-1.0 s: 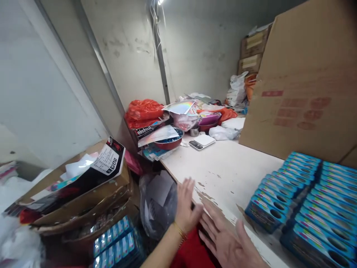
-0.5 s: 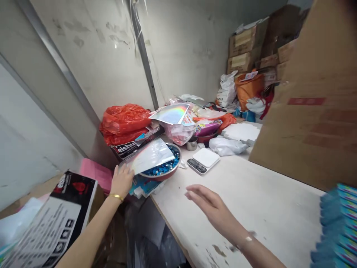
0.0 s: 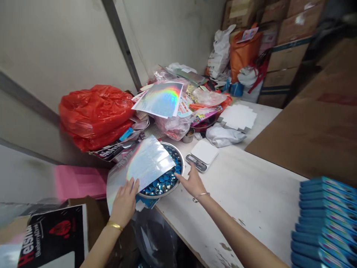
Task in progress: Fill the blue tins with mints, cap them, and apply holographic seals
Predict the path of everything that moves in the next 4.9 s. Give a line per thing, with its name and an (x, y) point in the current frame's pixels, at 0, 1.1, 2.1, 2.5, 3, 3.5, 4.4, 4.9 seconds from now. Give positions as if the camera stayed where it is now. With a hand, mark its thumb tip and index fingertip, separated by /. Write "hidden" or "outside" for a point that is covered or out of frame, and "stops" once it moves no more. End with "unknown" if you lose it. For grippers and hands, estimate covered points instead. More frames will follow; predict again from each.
metal bowl of blue caps: (159, 173) (243, 216) (239, 206) stops
holographic seal sheets in clear sleeve: (139, 168) (161, 158) stops
handful of blue caps: hidden hidden (260, 228) (260, 229) (291, 249) outside hidden hidden
left hand: (132, 196)/(139, 182) (213, 216)/(211, 200) (268, 232)/(270, 220) (249, 216)/(246, 208) (301, 244)/(292, 239) outside outside outside

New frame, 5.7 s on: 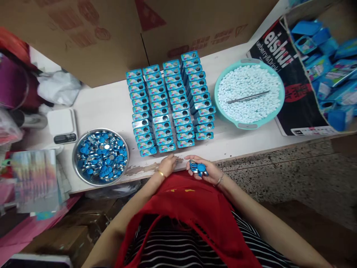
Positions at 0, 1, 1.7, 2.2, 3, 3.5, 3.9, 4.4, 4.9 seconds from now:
handful of blue caps: (198, 168) (164, 153) (159, 153) (162, 146) (158, 142) (158, 142) (156, 140) (156, 136) (150, 131)
left hand: (174, 160)/(178, 160) (158, 148)/(157, 145) (149, 147)/(151, 147) (148, 136)/(143, 140) (144, 130)/(141, 133) (151, 131)/(150, 130) (140, 124)/(141, 124) (144, 122)/(137, 126) (145, 122)/(144, 122)
right hand: (193, 160)/(186, 158) (159, 151)/(153, 147) (151, 148)/(148, 149) (157, 134)/(155, 142) (157, 123)/(152, 138) (158, 123)/(149, 138) (149, 126)/(150, 132) (150, 125)/(150, 125) (147, 120)/(144, 121)

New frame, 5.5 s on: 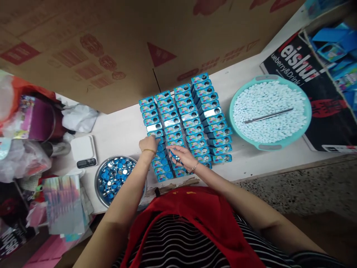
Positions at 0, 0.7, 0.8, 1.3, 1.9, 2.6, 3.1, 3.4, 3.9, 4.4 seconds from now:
handful of blue caps: (175, 157) (173, 149) (175, 149) (177, 147) (169, 141) (171, 136) (167, 134) (169, 132) stops
left hand: (159, 139)/(155, 141) (159, 135)/(158, 135) (157, 132)/(155, 134) (167, 138)/(168, 135) (165, 138)/(166, 136) (158, 125)/(152, 128) (158, 126)/(156, 127) (154, 120)/(149, 122) (165, 125)/(164, 124) (152, 113)/(147, 115)
right hand: (171, 148)/(167, 148) (169, 140)/(166, 142) (170, 142)/(168, 142) (174, 140)/(171, 135) (165, 134)/(167, 136) (169, 129)/(170, 132) (164, 125)/(165, 130) (167, 123)/(166, 127) (168, 119)/(168, 124) (167, 119)/(166, 123)

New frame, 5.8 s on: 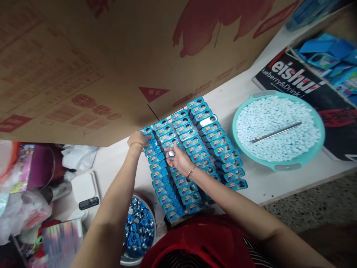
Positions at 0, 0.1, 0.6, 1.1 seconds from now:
handful of blue caps: (171, 153) (171, 154) (164, 157) (168, 153)
left hand: (152, 137)/(147, 139) (161, 143)/(158, 140) (156, 144)/(158, 144) (148, 130)/(142, 134)
right hand: (173, 141)/(166, 151) (176, 138)/(166, 150) (167, 141)/(156, 151) (172, 139)/(161, 146)

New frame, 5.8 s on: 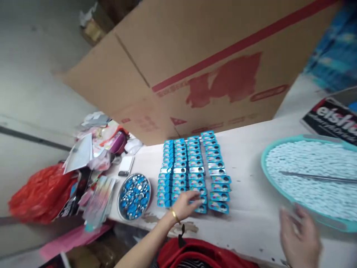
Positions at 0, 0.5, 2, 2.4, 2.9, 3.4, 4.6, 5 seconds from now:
handful of blue caps: hidden (140, 195) (141, 192) (162, 193) (197, 177) (194, 157) stops
round blue cap: hidden hidden (126, 193) (148, 184) (176, 150) (184, 137) stops
left hand: (203, 203)/(204, 196) (134, 201)/(128, 193) (128, 195)/(131, 193) (150, 183)/(151, 183) (178, 150)/(177, 151) (186, 143)/(182, 143) (186, 147)/(182, 148) (190, 146)/(189, 147)

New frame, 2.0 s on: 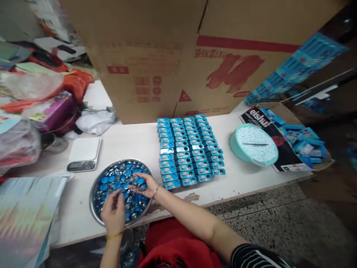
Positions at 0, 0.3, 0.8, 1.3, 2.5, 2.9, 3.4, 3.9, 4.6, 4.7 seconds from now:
handful of blue caps: (140, 184) (186, 172) (217, 149) (204, 133) (199, 131) (200, 133) (200, 135) (202, 137) stops
round blue cap: (120, 191) (163, 166) (181, 127) (179, 117) (182, 116) stops
left hand: (123, 194)/(122, 191) (163, 166)/(160, 166) (181, 128)/(180, 130) (179, 124)/(176, 123) (181, 127)/(179, 128) (192, 125)/(189, 126) (182, 130)/(181, 131) (199, 131)/(197, 132) (185, 135)/(182, 137) (186, 135)/(181, 138)
right hand: (136, 174)/(134, 176) (183, 163)/(178, 164) (214, 141)/(209, 143) (202, 127)/(197, 128) (198, 123)/(192, 127) (200, 124)/(193, 130) (198, 130)/(193, 131) (201, 130)/(196, 133) (203, 132)/(197, 134) (203, 132)/(197, 134)

